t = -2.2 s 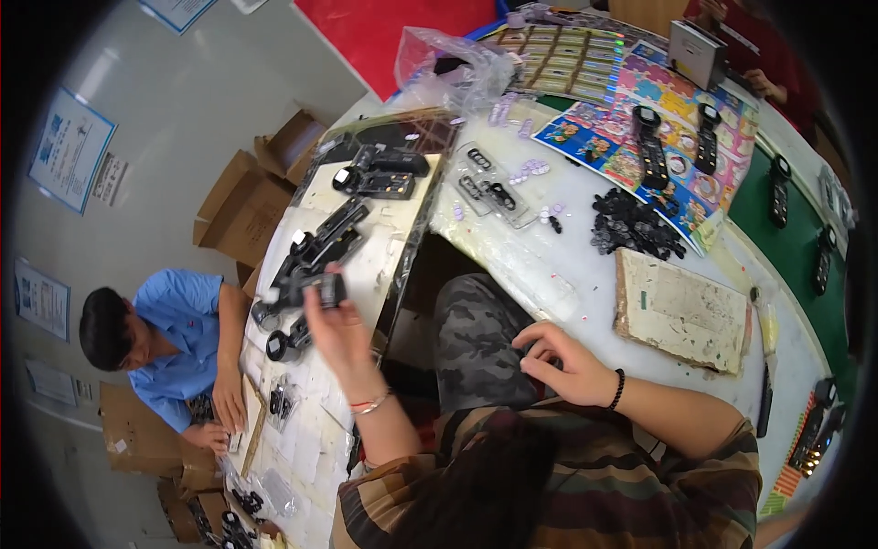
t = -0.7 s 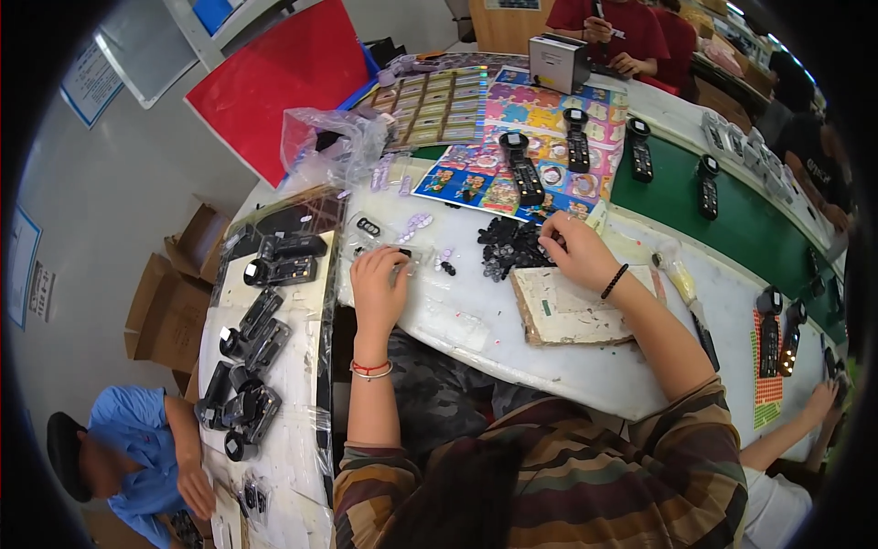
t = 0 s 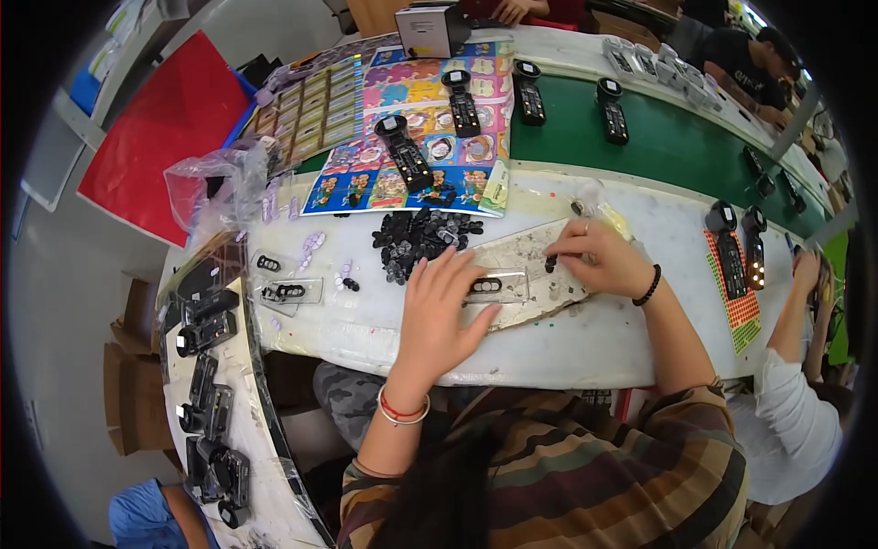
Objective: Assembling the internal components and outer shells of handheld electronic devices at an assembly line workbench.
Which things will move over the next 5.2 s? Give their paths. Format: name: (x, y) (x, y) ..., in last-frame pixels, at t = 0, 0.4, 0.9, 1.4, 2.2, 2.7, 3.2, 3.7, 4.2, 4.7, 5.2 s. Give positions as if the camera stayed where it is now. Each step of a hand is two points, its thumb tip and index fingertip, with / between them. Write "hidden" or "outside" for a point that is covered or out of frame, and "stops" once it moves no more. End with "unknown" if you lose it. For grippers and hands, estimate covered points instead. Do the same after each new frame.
black handheld device: hidden hidden (461, 100) (466, 101) (467, 256) (456, 277) (461, 288) (459, 292) (453, 297) (445, 300) (444, 271)
clear plastic cover: (494, 285) (482, 287) (466, 298) (487, 297) (466, 333) (466, 333) (466, 333) hidden hidden hidden (452, 315)
small black button strip: (551, 262) (512, 269) (474, 290) (485, 294) (482, 291) hidden hidden hidden hidden hidden hidden
left hand: (491, 304)/(482, 273) (482, 308)/(468, 274) (483, 308)/(477, 289) (488, 310)/(482, 294) (374, 265)/(383, 225) (372, 237)/(410, 219) (419, 236)/(434, 226) (425, 270)/(434, 249) (421, 288)/(432, 272) (404, 295)/(421, 277) (492, 320)/(445, 262)
right hand: (563, 265)/(552, 258) (529, 274)/(524, 266) (503, 280)/(493, 271) (464, 113)/(483, 106) (492, 268)/(477, 225) (490, 305)/(464, 257) (496, 305)/(467, 256) (485, 313)/(458, 266) (481, 322)/(455, 276) (468, 323)/(450, 275) (465, 263)/(444, 254)

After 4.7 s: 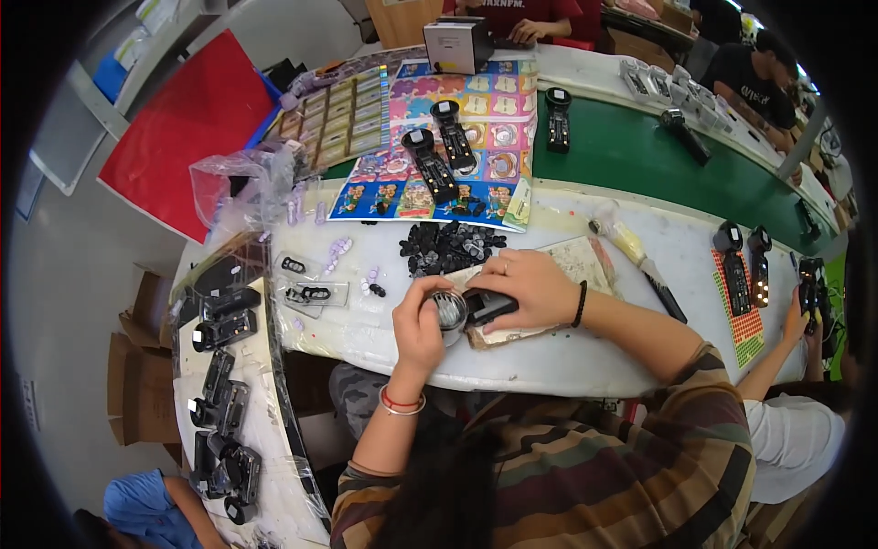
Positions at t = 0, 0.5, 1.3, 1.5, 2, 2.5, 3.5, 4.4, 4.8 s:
black handheld device: (472, 307) (471, 278) (200, 380) (192, 360) stops
clear plastic cover: (318, 292) (318, 292) (318, 292) (318, 292) (317, 292) (507, 300) (502, 302) (505, 303) (510, 300)
small black button strip: hidden hidden hidden hidden (469, 244) (474, 244) (502, 300) stops
left hand: (431, 301)/(448, 284) (514, 328)/(472, 272) (206, 369)/(209, 358) (233, 366)/(233, 351) (325, 303)/(321, 288) (503, 319)/(501, 293) (499, 320)/(486, 287) (502, 322)/(494, 296) (501, 326)/(494, 295)
right hand: (490, 331)/(475, 285) (491, 274)/(470, 264) (494, 286)/(487, 293) (491, 295)/(486, 298) (470, 247)/(472, 241) (474, 244)/(475, 241) (517, 291)/(504, 288) (451, 143)/(471, 138) (441, 153)/(458, 149)

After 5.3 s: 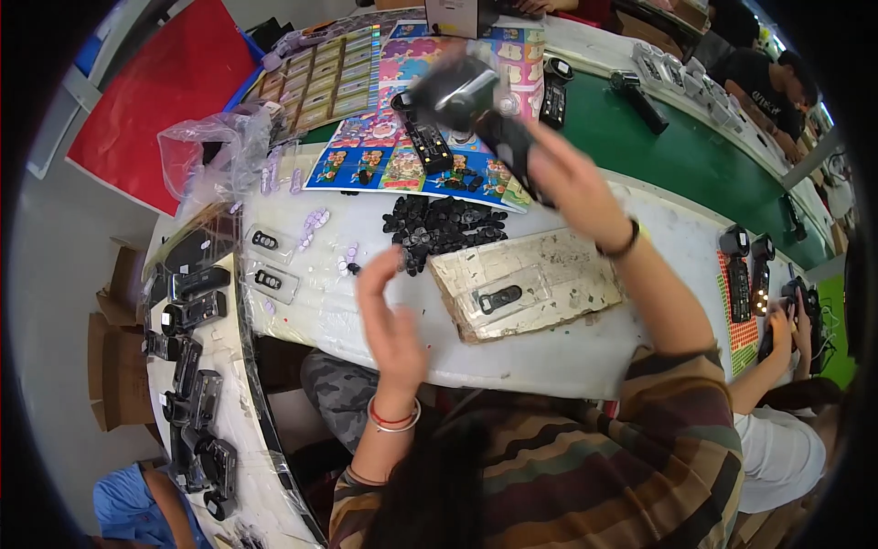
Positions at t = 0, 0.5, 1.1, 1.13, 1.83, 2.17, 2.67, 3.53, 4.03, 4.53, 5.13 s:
black handheld device: (491, 124) (489, 314) (469, 310) (467, 311) (483, 260) (480, 268) (478, 276) (487, 316) (474, 308) stops
tape-wrapped hammer: (649, 257) (649, 257) (649, 257) (649, 257) (649, 257) (649, 257) (649, 257) (635, 264) (623, 270) (600, 287) (592, 311)
clear plastic cover: (508, 296) hidden hidden hidden (489, 286) (496, 293) (490, 300) (517, 302) (505, 291) (507, 294) (499, 297)
left hand: (398, 300)/(390, 255) (424, 286)/(446, 277) (413, 291)/(434, 281) (412, 296)/(432, 283) (518, 310)/(481, 246) (516, 311)/(474, 248) (509, 313)/(464, 253) (474, 322)/(430, 274) (470, 311)/(417, 270) stops
right hand: (523, 161)/(512, 118) (506, 319)/(480, 274) (487, 327)/(466, 278) (487, 327)/(467, 278) (500, 246)/(476, 243) (495, 288)/(477, 248) (489, 287)/(472, 257) (582, 263)/(572, 227) (648, 297)/(644, 252) (618, 326)/(600, 272) (628, 343)/(612, 298)

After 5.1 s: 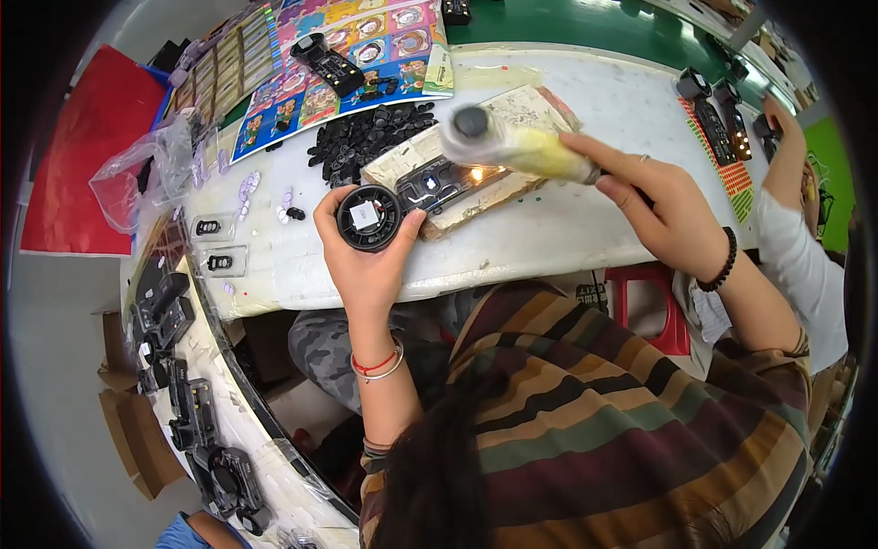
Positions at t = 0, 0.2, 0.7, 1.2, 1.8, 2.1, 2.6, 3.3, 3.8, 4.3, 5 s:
black handheld device: (417, 194) (422, 190) (419, 198) (417, 200) (423, 199) (435, 205) (393, 114) (387, 122) (377, 126) (166, 319) (168, 375)
tape-wrapped hammer: (556, 156) (537, 166) (507, 160) (569, 181) (592, 148) (593, 94) (608, 112) stops
clear plastic cover: (447, 181) (445, 184) (444, 192) (437, 191) (461, 181) (476, 192) (417, 148) (412, 153) (403, 154) hidden hidden
left hand: (422, 211)/(353, 188) (424, 209)/(355, 186) (424, 214)/(356, 188) (423, 217)/(355, 189) (420, 223)/(352, 192) (429, 230)/(361, 184) (404, 167)/(343, 126) (439, 187)/(369, 136) (434, 185)/(364, 137) (183, 352)/(181, 332) (175, 372)/(177, 337)
right hand: (614, 187)/(574, 137) (589, 186)/(552, 137) (571, 174)/(519, 135) (598, 215)/(569, 161) (623, 182)/(608, 136) (596, 131)/(584, 91) (402, 147)/(387, 106) (406, 151)/(383, 105) (404, 133)/(380, 105) (414, 134)/(392, 142) (402, 163)/(394, 170)

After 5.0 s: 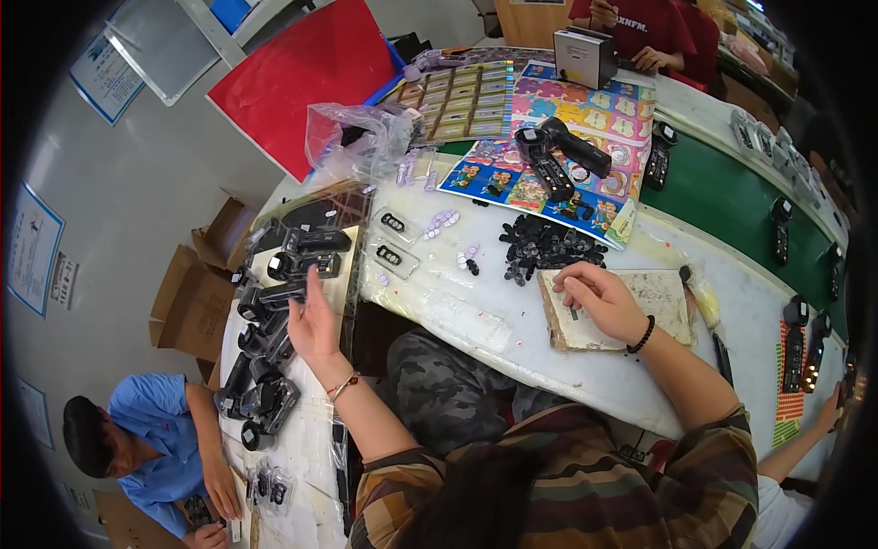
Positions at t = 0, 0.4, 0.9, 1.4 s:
black handheld device: (280, 295) (305, 307) stops
clear plastic cover: (392, 258) (392, 258) (411, 272) (474, 246)
small black button strip: (472, 266) (472, 266) (475, 260) (629, 278)
left hand: (288, 298)/(308, 276) (379, 280)/(382, 259) (399, 279)/(400, 266) (445, 266)/(443, 259)
right hand: (566, 283)/(557, 283) (527, 267)/(522, 261) (490, 264)/(494, 259) (631, 281)/(628, 274)

